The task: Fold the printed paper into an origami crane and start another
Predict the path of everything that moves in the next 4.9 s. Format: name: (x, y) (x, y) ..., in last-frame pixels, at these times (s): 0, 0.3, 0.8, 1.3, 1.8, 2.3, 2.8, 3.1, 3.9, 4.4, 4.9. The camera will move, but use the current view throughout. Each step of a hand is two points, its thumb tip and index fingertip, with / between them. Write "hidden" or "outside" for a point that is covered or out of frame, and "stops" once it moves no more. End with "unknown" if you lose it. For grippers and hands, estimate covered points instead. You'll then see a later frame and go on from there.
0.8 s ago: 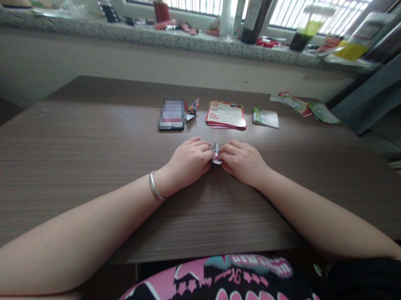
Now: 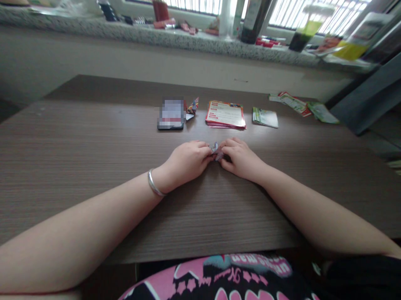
right hand: (220, 160)/(218, 159) (219, 155)/(222, 159) (218, 154)/(222, 157) (216, 155)/(222, 157) (218, 155)/(223, 157) (218, 157)/(219, 149) (219, 161)/(219, 159) (220, 159)/(220, 158) (220, 156)/(223, 158) (221, 154)/(224, 153) (220, 153)/(221, 150)

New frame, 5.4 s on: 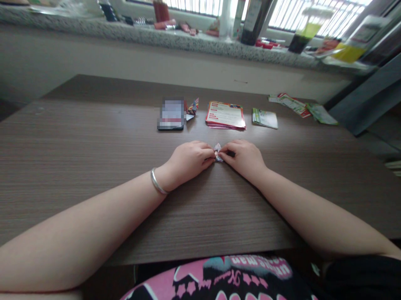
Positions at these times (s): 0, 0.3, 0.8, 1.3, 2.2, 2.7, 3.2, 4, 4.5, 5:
folded printed origami paper: (218, 153) (218, 153) (218, 153) (217, 153) (215, 159) stops
left hand: (214, 160)/(214, 159) (214, 159)/(214, 159) (206, 163)/(214, 161) (209, 162)/(216, 161) (211, 162)/(207, 159) (211, 159)/(206, 160) (211, 159)/(212, 157) (211, 160)/(215, 158) (207, 159)/(206, 161) (200, 157)/(197, 160)
right hand: (220, 154)/(222, 155) (220, 153)/(221, 155) (219, 156)/(224, 153) (219, 156)/(224, 154) (218, 166)/(220, 161) (220, 158)/(221, 160) (219, 159)/(218, 154) (221, 163)/(221, 162) (222, 160)/(224, 163) (222, 160)/(224, 162)

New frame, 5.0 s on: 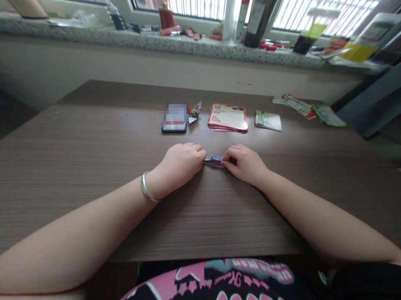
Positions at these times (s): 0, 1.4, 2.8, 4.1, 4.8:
folded printed origami paper: (215, 162) (217, 163) (219, 163) (216, 152) (217, 152)
left hand: (201, 160)/(198, 162) (214, 163)/(218, 162) (214, 164)/(213, 164) (219, 161)/(215, 162) (218, 159)/(216, 162)

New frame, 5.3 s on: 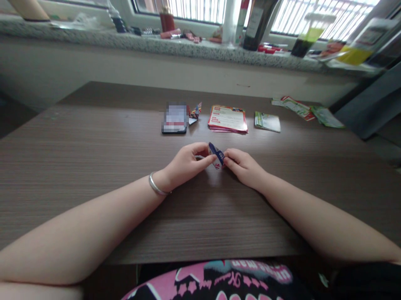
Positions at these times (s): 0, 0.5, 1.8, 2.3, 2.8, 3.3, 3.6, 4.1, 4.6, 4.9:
folded printed origami paper: (217, 157) (221, 162) (217, 166) (217, 169) (216, 169) (218, 167) (216, 167) (217, 168) (214, 163) (214, 162)
left hand: (218, 157)/(215, 161) (222, 169)/(225, 158) (221, 167)/(215, 171) (224, 169)/(217, 173) (224, 167)/(216, 171) (226, 167)/(219, 171) (224, 166)/(218, 171) (225, 166)/(221, 168) (223, 162)/(216, 166) (223, 161)/(217, 165)

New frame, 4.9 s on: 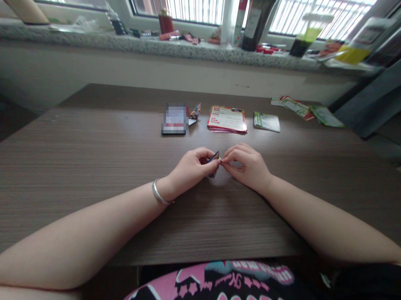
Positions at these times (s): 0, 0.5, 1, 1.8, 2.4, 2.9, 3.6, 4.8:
folded printed origami paper: (214, 163) (214, 161) (212, 160) (219, 152) (219, 161) (219, 161) (219, 157) (218, 151)
left hand: (223, 162)/(218, 166) (223, 161)/(217, 165) (221, 162)/(216, 164) (222, 161)/(216, 149) (219, 160)/(221, 157) (215, 159)/(217, 153) (220, 166)/(222, 156) (215, 151)/(209, 154)
right hand: (223, 162)/(225, 166) (222, 164)/(224, 166) (221, 165)/(224, 166) (220, 162)/(224, 163) (225, 155)/(225, 157) (221, 160)/(226, 161) (222, 156)/(225, 158) (227, 153)/(234, 157)

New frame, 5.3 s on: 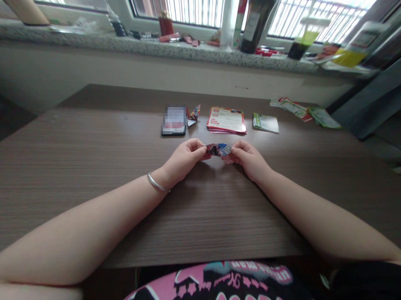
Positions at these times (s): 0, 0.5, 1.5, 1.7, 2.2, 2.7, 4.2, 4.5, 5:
left hand: (212, 148)/(204, 152) (214, 154)/(209, 154) (217, 154)/(211, 160) (215, 152)/(208, 158) (220, 156)/(213, 159) (218, 153)/(215, 157) (214, 150)/(215, 153) (214, 151)/(215, 153) (213, 149)/(216, 150)
right hand: (227, 148)/(234, 152) (220, 156)/(227, 161) (223, 156)/(225, 162) (224, 155)/(224, 159) (219, 155)/(222, 158) (220, 155)/(220, 157) (225, 153)/(225, 156) (226, 153)/(225, 155) (227, 153)/(224, 152)

